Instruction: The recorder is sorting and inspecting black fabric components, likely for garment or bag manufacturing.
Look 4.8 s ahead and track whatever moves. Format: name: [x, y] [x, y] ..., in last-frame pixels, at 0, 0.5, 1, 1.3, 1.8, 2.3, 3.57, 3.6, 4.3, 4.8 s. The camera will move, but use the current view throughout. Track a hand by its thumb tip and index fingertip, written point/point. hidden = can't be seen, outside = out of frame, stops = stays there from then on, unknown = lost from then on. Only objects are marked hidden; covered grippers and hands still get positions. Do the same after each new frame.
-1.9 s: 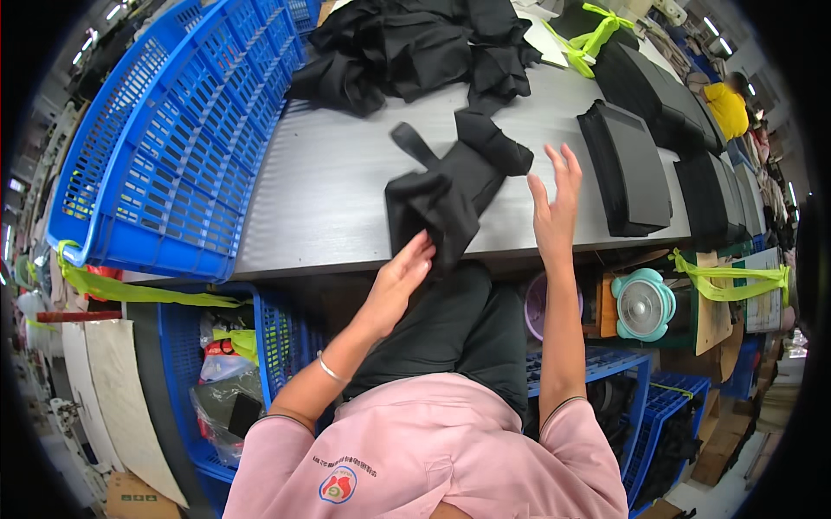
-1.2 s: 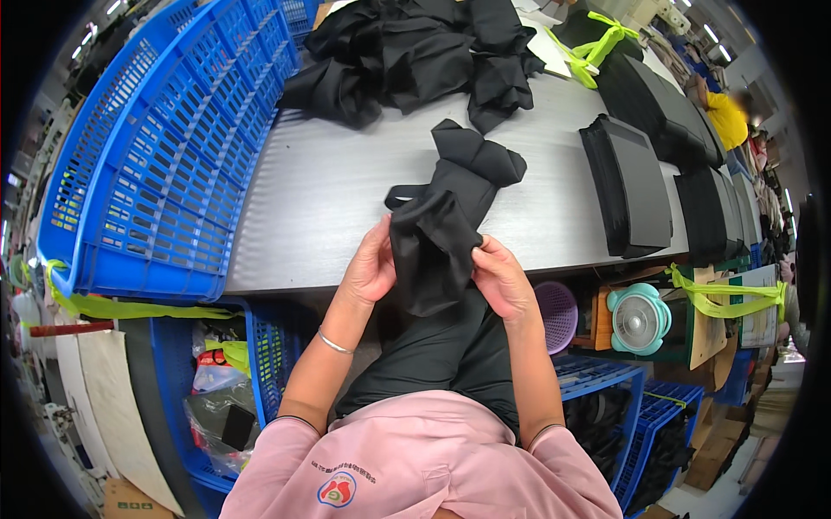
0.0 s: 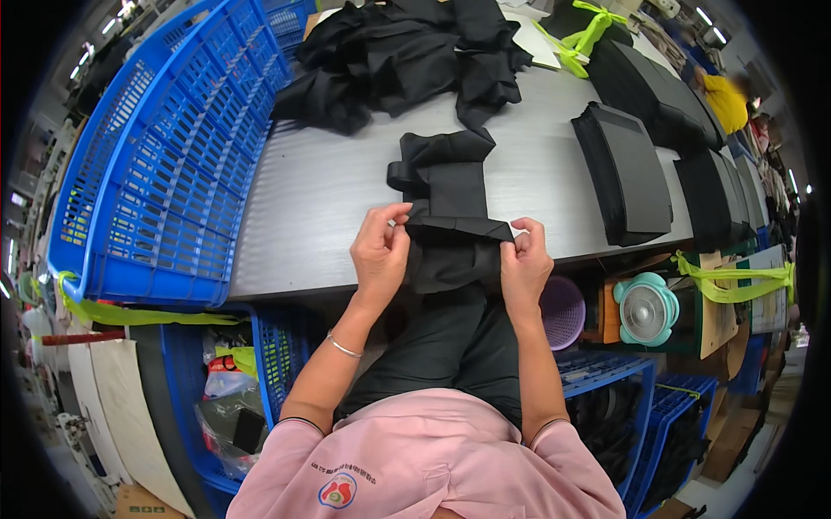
black fabric sleeve with loop: [451, 208] [454, 195] [454, 195] [454, 195] [454, 195] [454, 195] [454, 195] [454, 195] [445, 187] [507, 248]
stiff dark gray insert panel: [635, 171] [636, 169] [556, 234] [515, 299] [445, 284] [429, 300] [410, 290] [414, 290] [464, 312] hidden
left hand: [401, 229]/[408, 209] [412, 241]/[396, 212] [490, 306]/[502, 289] [503, 324]/[534, 317] [443, 290]/[477, 249] [407, 306]/[461, 257] [416, 312]/[435, 265] [424, 318]/[443, 274] [410, 249]/[416, 226] [485, 344]/[516, 338]
right hand: [506, 243]/[515, 226] [622, 192]/[647, 178] [551, 289]/[559, 259] [513, 359]/[516, 338] [502, 382]/[509, 362] [486, 382]/[471, 357] [508, 387]/[528, 358] [491, 387]/[522, 348] [478, 355]/[485, 329] [483, 316]/[487, 306]

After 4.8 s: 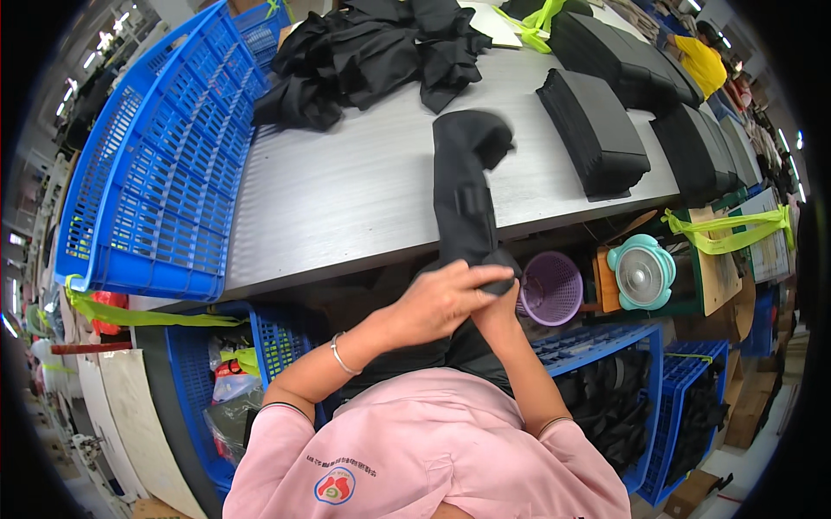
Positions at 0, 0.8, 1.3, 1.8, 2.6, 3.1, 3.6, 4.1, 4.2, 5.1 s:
black fabric sleeve with loop: [467, 201] [491, 220] [489, 225] [485, 228] [455, 205] [456, 192] [456, 201] [428, 249] [425, 257] [432, 279]
left hand: [466, 305]/[496, 295] [447, 293]/[462, 250] [448, 301]/[471, 262] [454, 307]/[468, 269] [400, 277]/[403, 253] [435, 278]/[441, 282] [452, 295]/[458, 296] [420, 271]/[409, 251] [417, 279]/[405, 252] [396, 267]/[407, 260]
right hand: [464, 281]/[467, 271] [502, 263]/[492, 245] [503, 268]/[497, 249] [505, 269]/[497, 249] [443, 276]/[440, 261] [422, 273]/[419, 250] [445, 267]/[450, 258] [428, 335]/[429, 332] [480, 293]/[487, 289] [472, 280]/[470, 269]

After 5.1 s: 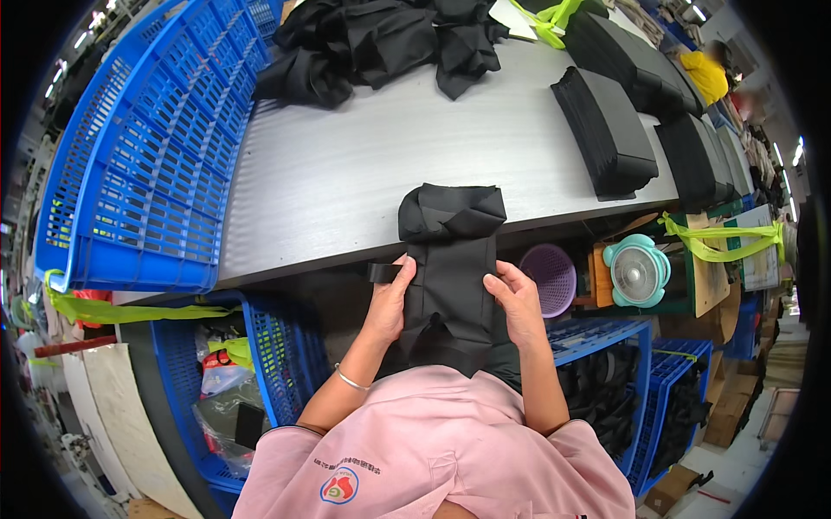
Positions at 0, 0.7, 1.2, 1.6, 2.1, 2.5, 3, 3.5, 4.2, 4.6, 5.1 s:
black fabric sleeve with loop: [451, 275] [447, 284] [452, 287] [447, 281] [443, 284] [460, 284] [453, 277] [449, 261] [541, 298] [618, 447] hidden
left hand: [407, 259]/[415, 251] [407, 257]/[433, 261] [412, 258]/[438, 267] [397, 257]/[425, 263] [421, 275]/[432, 277] [430, 273]/[451, 280] [430, 280]/[440, 282] [428, 266]/[434, 268] [508, 306]/[506, 292] [466, 297]/[462, 285] [472, 315]/[473, 307]
right hand: [487, 276]/[482, 264] [467, 282]/[457, 278] [465, 281]/[462, 283] [468, 282]/[488, 292] [464, 279]/[455, 276] [507, 258]/[479, 261] [477, 274]/[471, 268] [514, 326]/[505, 315] [538, 353]/[544, 335] [596, 470]/[599, 466] [583, 350]/[593, 343]

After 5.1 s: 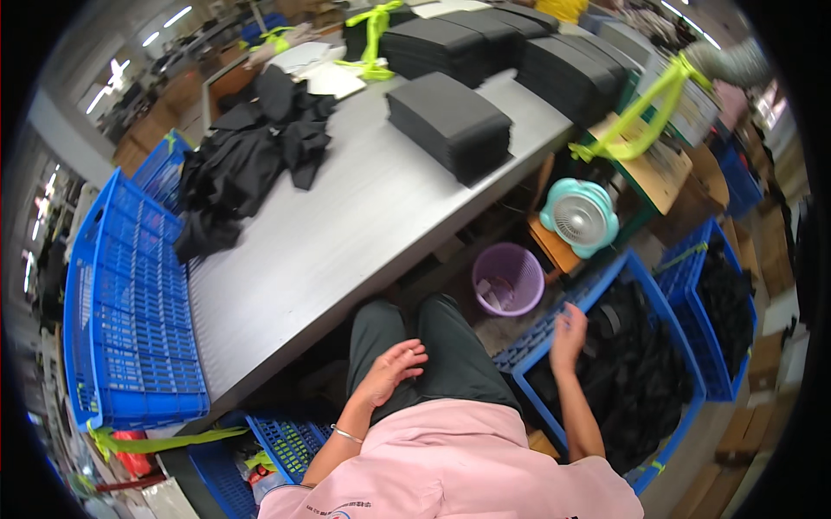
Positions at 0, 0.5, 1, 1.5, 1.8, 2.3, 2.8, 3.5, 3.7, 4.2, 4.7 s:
black fabric sleeve with loop: [304, 149] [304, 149] [318, 220] [300, 274] [361, 260] [393, 313] [425, 256] [332, 312] [355, 331] [385, 359] [385, 364]
left hand: [414, 351]/[422, 342] [399, 347]/[424, 337] [405, 352]/[423, 340] [324, 306]/[320, 284] [380, 319]/[384, 312] [387, 315]/[365, 270] [414, 337]/[409, 316] [286, 260]/[287, 265] [344, 285]/[338, 291] [352, 337]/[373, 330] [371, 367]/[390, 349]
right hand: [566, 325]/[572, 313] [326, 184]/[324, 175] [337, 284]/[324, 276] [374, 338]/[358, 329] [377, 312]/[368, 308] [370, 255]/[358, 235] [400, 184]/[405, 178] [401, 350]/[394, 346] [375, 320]/[391, 272] [365, 299]/[374, 312] [339, 402]/[344, 415]

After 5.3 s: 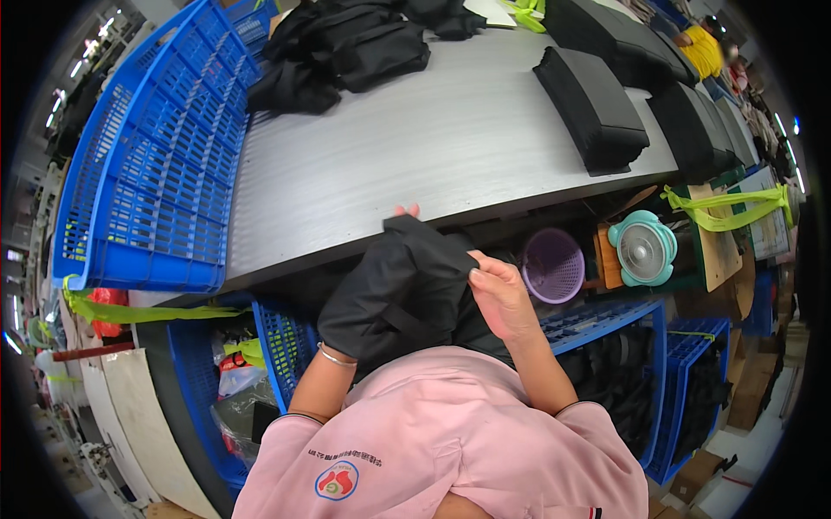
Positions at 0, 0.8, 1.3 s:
black fabric sleeve with loop: [400, 288] [395, 277] [391, 245]
left hand: [383, 285]/[405, 264] [445, 275]/[430, 229] [374, 255]/[387, 240]
right hand: [475, 271]/[465, 277] [458, 266]/[463, 222] [470, 273]/[492, 262]

